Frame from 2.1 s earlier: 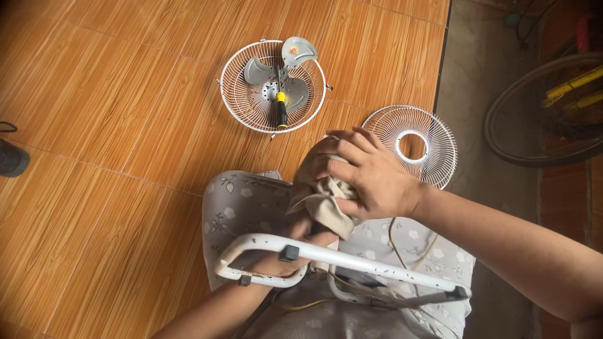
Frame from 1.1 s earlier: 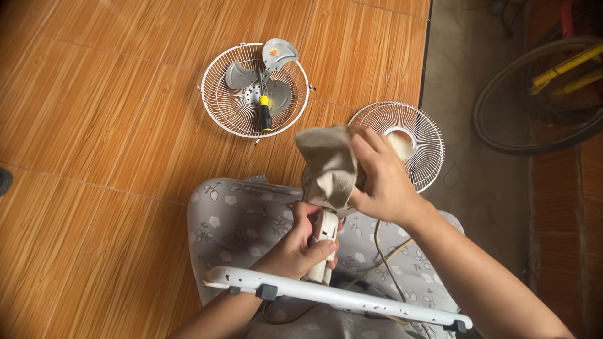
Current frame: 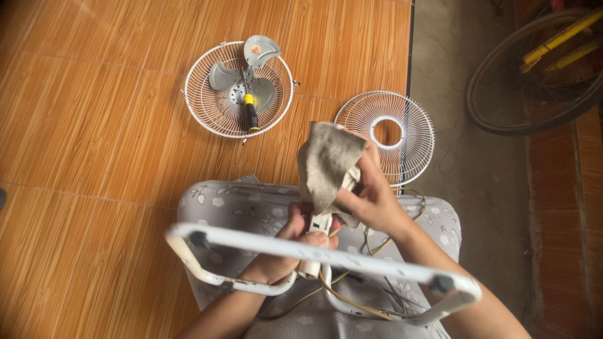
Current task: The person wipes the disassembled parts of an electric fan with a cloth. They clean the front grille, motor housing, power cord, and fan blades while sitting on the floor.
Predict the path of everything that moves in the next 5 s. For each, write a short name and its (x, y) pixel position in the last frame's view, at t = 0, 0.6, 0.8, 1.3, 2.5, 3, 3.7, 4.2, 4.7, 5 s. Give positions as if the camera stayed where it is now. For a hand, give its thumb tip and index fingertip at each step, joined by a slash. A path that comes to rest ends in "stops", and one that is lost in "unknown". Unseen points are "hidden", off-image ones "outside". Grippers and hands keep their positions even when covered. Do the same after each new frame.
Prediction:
beige cleaning cloth: (332, 168) (339, 149) (355, 145) (307, 191) (358, 145) (340, 144) (365, 179) (307, 190) (376, 174) (447, 189)
white fan motor with tubular stand and cord: (322, 207) (320, 189) (319, 186) (316, 177) (321, 182) (321, 183) (320, 176) (329, 167) (315, 168) (284, 152)
left hand: (322, 235)/(317, 213) (315, 217)/(320, 200) (311, 193)/(327, 192) (304, 193)/(325, 197) (302, 199)/(326, 200) (295, 198)/(322, 206) (299, 194)/(326, 201) (329, 222)/(335, 220) (300, 179)/(318, 182) (300, 158)/(303, 163)
right hand: (334, 194)/(340, 152) (355, 150)/(351, 146) (346, 175)/(345, 171) (338, 214)/(329, 198) (366, 163)/(370, 136) (354, 193)/(348, 165) (378, 197)/(367, 181) (349, 207)/(327, 189) (408, 152)/(389, 140) (498, 178)/(491, 147)

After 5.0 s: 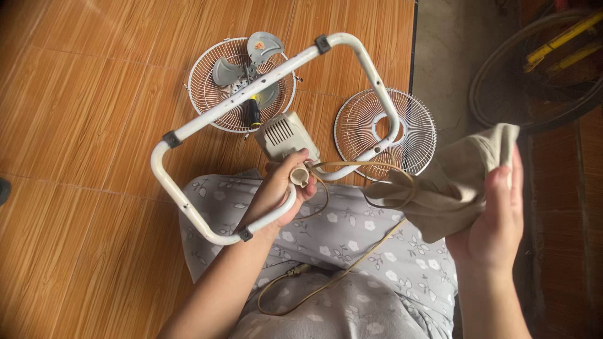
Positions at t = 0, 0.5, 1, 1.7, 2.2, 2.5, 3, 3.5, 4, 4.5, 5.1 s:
beige cleaning cloth: (450, 184) (353, 170) (378, 209) (361, 166) (363, 137) (319, 141) (320, 176) (337, 96) (385, 163) (412, 162) (378, 182)
white fan motor with tubular stand and cord: (287, 146) (291, 136) (286, 133) (285, 140) (290, 143) (281, 133) (288, 141) (312, 155) (318, 145) (303, 129) (259, 106)
left hand: (303, 152)/(306, 157) (308, 152)/(309, 151) (301, 147)/(304, 147) (308, 150)/(306, 151) (313, 135)/(310, 140) (313, 132)/(318, 137) (316, 147)/(323, 148) (344, 171)/(333, 164) (343, 168)/(321, 162) (328, 159)/(305, 152) (294, 138)/(265, 122)
right hand: (501, 173)/(495, 142) (339, 218)/(327, 188) (405, 184)/(391, 173) (394, 127)/(386, 119) (350, 168)/(334, 146) (309, 198)/(298, 168) (366, 167)/(358, 153) (337, 140)/(311, 108) (392, 147)/(387, 127) (437, 132)/(454, 119) (425, 165)/(411, 157)

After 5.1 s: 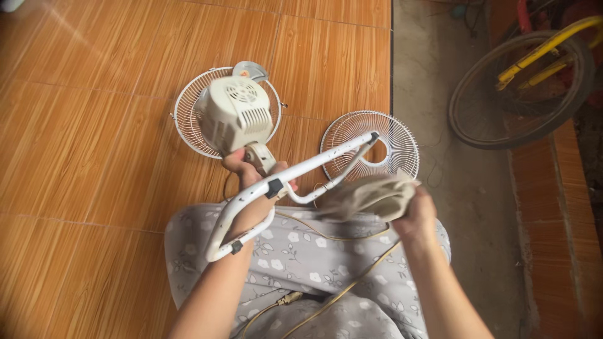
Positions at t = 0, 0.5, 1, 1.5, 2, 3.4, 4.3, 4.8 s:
beige cleaning cloth: (367, 198) (312, 193) stops
white fan motor with tubular stand and cord: (245, 132) (209, 83) (298, 75) (309, 50) (306, 59) (328, 37) (322, 46) (322, 46)
left hand: (281, 162)/(252, 147) (260, 120)/(218, 105) (313, 116)/(294, 104) (322, 97)/(313, 75) (329, 97)/(331, 70) (354, 165)/(353, 137) (301, 191)/(309, 183) (274, 189)/(287, 180)
right hand: (412, 181)/(398, 173) (333, 184)/(336, 172) (370, 152)/(359, 147) (359, 87)/(356, 93) (343, 68)/(343, 68) (328, 53)/(343, 16) (336, 75)/(364, 49) (339, 174)/(363, 152)

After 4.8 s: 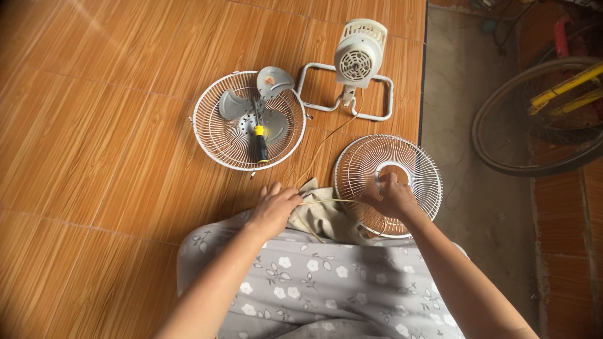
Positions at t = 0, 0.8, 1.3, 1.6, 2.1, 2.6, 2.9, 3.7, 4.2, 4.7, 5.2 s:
beige cleaning cloth: (322, 215) (322, 215) (322, 215) (322, 215) (322, 215) (322, 215) (322, 215) (343, 228) (377, 191) (346, 179) (322, 217)
grey three-blade fan propeller: (257, 105) (257, 105) (257, 105) (264, 104) (275, 86) (277, 140) (254, 171) (286, 196) (308, 216) (309, 215) (295, 209)
white wire grille with open center ring: (391, 181) (375, 160) stops
yellow and black screwdriver: (259, 133) (259, 133) (259, 133) (257, 132) (256, 129) (244, 153) stops
left hand: (287, 211)/(302, 201) (305, 232)/(301, 227) (256, 142)/(261, 141) (265, 153)/(269, 153) (269, 152)/(271, 148) (251, 169)/(273, 151) (265, 193)/(247, 161) (294, 206)/(292, 177) (312, 210)/(319, 189) (311, 201)/(319, 185) (291, 197)/(299, 177)
right hand: (359, 200)/(385, 177) (355, 190)/(370, 163) (284, 126)/(297, 110) (286, 129)/(300, 116) (299, 105)/(306, 99) (314, 173)/(314, 171) (321, 204)/(326, 182) (349, 220)/(351, 210) (376, 190)/(393, 173) (347, 148)/(355, 140) (332, 234)/(318, 218)

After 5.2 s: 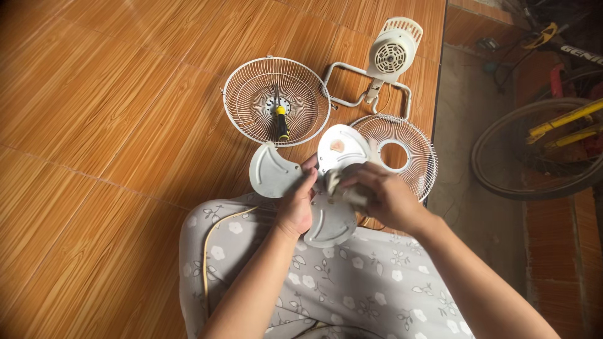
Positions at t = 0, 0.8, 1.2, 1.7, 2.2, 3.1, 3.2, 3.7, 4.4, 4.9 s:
beige cleaning cloth: (347, 186) (342, 167) (349, 161) (357, 166) (362, 149) (347, 170) (347, 177) (334, 191) (333, 197) (338, 205)
grey three-blade fan propeller: (317, 182) (320, 188) (319, 190) (321, 189) (321, 186) (320, 182) (315, 181) (318, 180) (293, 166) (284, 164)
left hand: (313, 172)/(322, 155) (319, 179)/(331, 161) (321, 176)/(332, 160) (320, 171)/(329, 158) (323, 175)/(332, 160) (321, 169)/(330, 155) (311, 165)/(325, 149) (302, 159)/(322, 144) (293, 153)/(286, 130) (275, 149)/(267, 130)
right hand: (355, 204)/(345, 186) (354, 183)/(343, 158) (355, 165)/(351, 141) (358, 166)/(351, 142) (361, 158)/(366, 140) (358, 183)/(345, 167) (361, 190)/(345, 174) (339, 207)/(320, 194) (330, 220)/(318, 192) (334, 229)/(319, 203)

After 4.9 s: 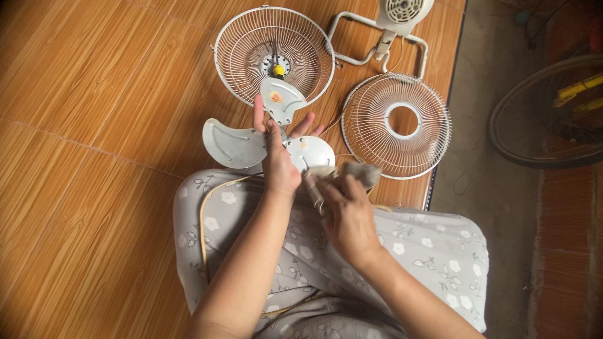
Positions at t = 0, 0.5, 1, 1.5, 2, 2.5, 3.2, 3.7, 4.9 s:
beige cleaning cloth: (337, 181) (313, 199) (361, 189) (378, 132) (361, 144) (358, 139) (354, 158) (459, 157) (389, 182)
grey three-blade fan propeller: (280, 137) (277, 140) (319, 143) (331, 168) (339, 176) (336, 174) (335, 172) (333, 146) (353, 222)
left hand: (269, 121)/(260, 100) (274, 120)/(262, 95) (320, 135)/(308, 110) (340, 152)/(344, 125) (346, 172)/(350, 152) (345, 168)/(349, 153) (348, 161)/(351, 150) (326, 128)/(327, 122) (378, 206)/(387, 191)
right hand: (333, 206)/(317, 178) (329, 205)/(307, 184) (385, 194)/(371, 188) (372, 146)/(365, 125) (350, 122)/(352, 105) (345, 127)/(350, 111) (353, 150)/(343, 137) (502, 135)/(481, 120) (374, 190)/(379, 160)

